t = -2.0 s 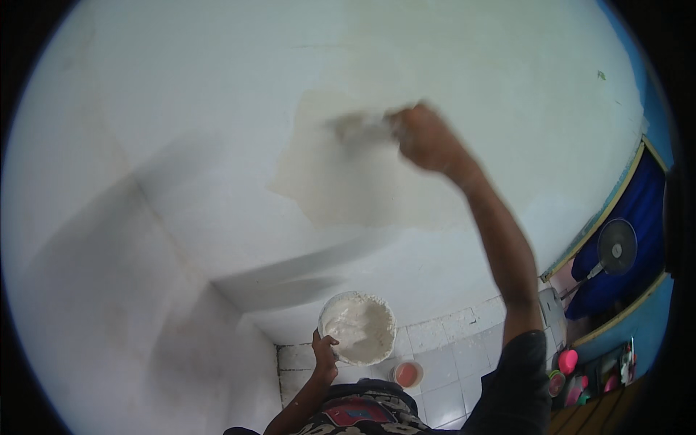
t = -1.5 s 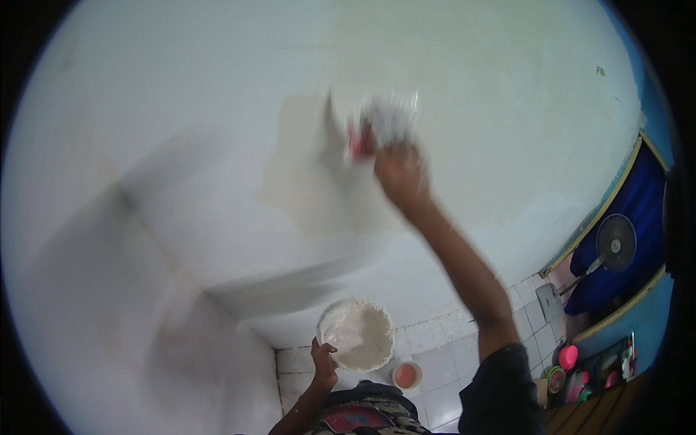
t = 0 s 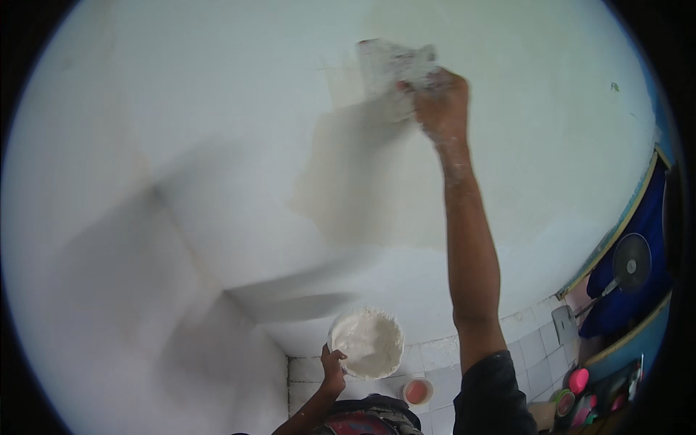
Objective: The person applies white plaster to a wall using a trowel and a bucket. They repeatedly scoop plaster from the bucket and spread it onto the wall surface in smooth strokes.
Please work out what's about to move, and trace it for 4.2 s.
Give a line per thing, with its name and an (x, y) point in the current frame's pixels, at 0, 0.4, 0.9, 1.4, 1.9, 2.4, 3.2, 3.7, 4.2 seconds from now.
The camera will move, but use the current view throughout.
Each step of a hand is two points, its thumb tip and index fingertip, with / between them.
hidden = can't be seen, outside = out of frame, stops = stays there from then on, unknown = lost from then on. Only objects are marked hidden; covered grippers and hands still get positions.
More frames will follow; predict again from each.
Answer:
red plaster-covered trowel: (391, 74) (378, 116) (338, 203) (333, 225) (328, 248) (377, 132) (362, 213) (386, 102) (376, 187)
right hand: (404, 81)/(407, 74) (380, 149)/(375, 116) (364, 215)/(357, 201) (407, 41)/(400, 24) (347, 255)/(345, 244) (387, 145)/(393, 132) (370, 231)/(357, 206) (398, 102)/(402, 79) (380, 206)/(374, 184)

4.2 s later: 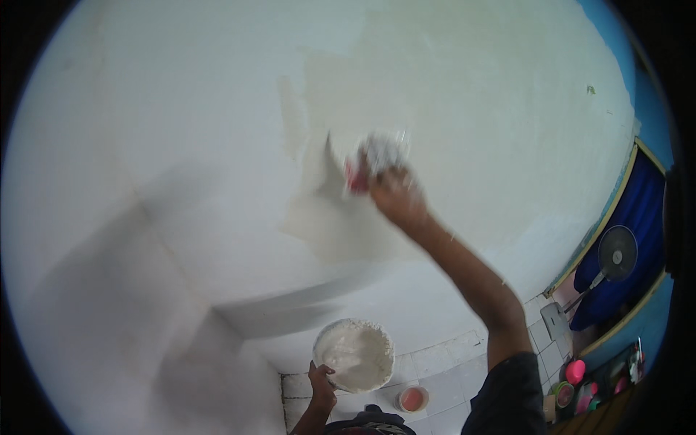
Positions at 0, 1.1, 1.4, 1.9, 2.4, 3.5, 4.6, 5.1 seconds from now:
red plaster-covered trowel: (368, 158) (369, 186) (351, 323) (355, 338) (358, 343) (345, 235) (385, 235) (342, 278)
white plaster bucket: (355, 355) (355, 359) (349, 356) (354, 353) (355, 353) (342, 357) (347, 364) (344, 367)
right hand: (372, 181)/(366, 153) (379, 185)/(367, 156) (364, 330)/(357, 318) (366, 353)/(361, 341) (369, 354)/(364, 341) (335, 266)/(343, 231) (378, 251)/(384, 229) (349, 294)/(341, 269)

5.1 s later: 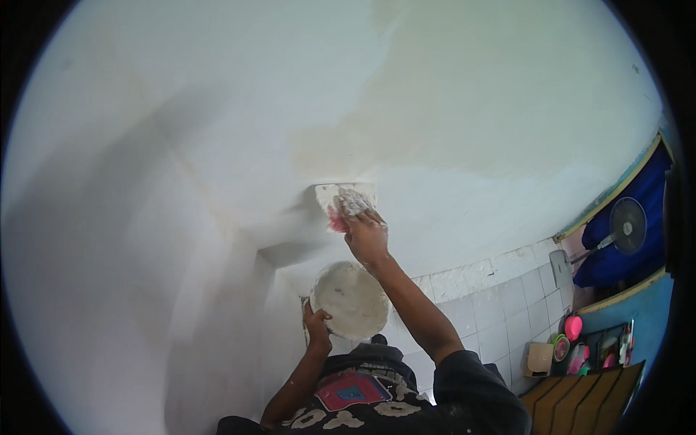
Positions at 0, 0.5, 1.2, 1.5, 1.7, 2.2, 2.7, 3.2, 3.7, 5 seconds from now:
red plaster-covered trowel: (345, 203) (353, 196) (378, 173) (380, 134) (348, 142) (346, 135) (343, 190) (329, 180) (378, 28) (361, 274)
right hand: (353, 222)/(342, 193) (352, 210)/(347, 187) (383, 182)/(385, 175) (379, 161)/(381, 126) (346, 179)/(336, 152) (344, 167)/(332, 139) (342, 211)/(331, 181) (324, 206)/(315, 178) (372, 75)/(362, 31) (368, 290)/(364, 274)

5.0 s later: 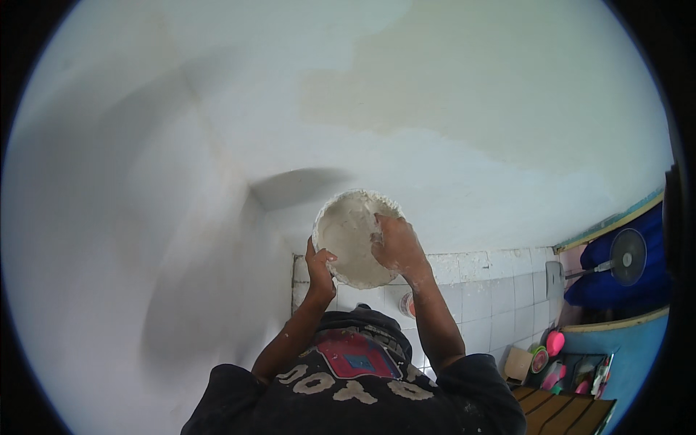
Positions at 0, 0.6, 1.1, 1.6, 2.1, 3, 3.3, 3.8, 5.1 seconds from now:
red plaster-covered trowel: (372, 221) (423, 168) (375, 120) (323, 80) (317, 71) (337, 119) (302, 123) (410, 94) (348, 151)
right hand: (377, 239)/(374, 222) (430, 185)/(424, 172) (386, 130)/(381, 117) (321, 117)/(312, 92) (326, 89)/(328, 70) (341, 148)/(328, 116) (318, 138)/(310, 118) (415, 110)/(418, 96) (346, 173)/(340, 141)

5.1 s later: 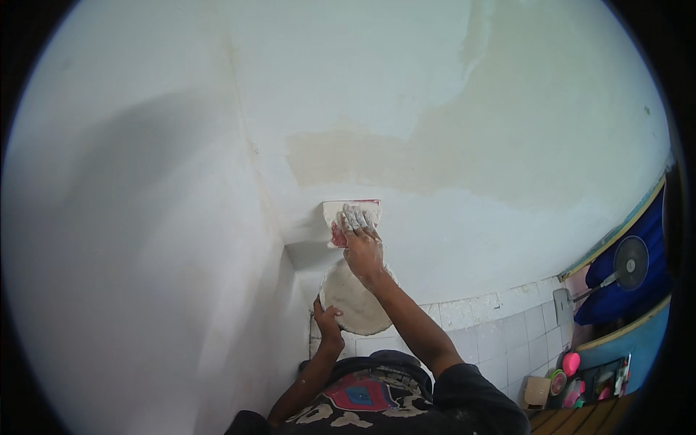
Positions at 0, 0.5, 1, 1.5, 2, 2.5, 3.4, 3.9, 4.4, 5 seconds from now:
red plaster-covered trowel: (351, 220) (328, 192) (376, 173) (346, 204) (432, 174) (392, 179) (357, 213) (419, 194) (395, 198) (386, 182)
right hand: (350, 240)/(344, 211) (324, 219)/(316, 193) (365, 206)/(364, 172) (342, 230)/(336, 201) (436, 179)/(438, 174) (388, 207)/(385, 178) (356, 235)/(350, 207) (407, 214)/(411, 187) (406, 207)/(406, 195) (388, 207)/(386, 182)

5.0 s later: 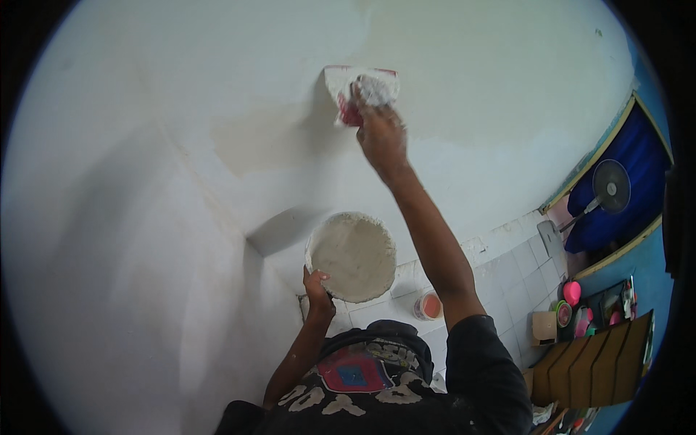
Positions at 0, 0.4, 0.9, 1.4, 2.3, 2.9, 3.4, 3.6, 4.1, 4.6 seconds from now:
red plaster-covered trowel: (360, 90) (342, 183) (367, 145) (348, 229) (276, 144) (248, 140) (268, 119) (264, 149) (254, 165) (280, 134)
right hand: (367, 124)/(361, 88) (350, 198)/(332, 173) (375, 168)/(362, 138) (364, 242)/(357, 223) (285, 182)/(273, 166) (260, 150)/(261, 141) (280, 167)/(266, 112) (268, 182)/(252, 141) (274, 188)/(266, 158) (296, 146)/(296, 135)

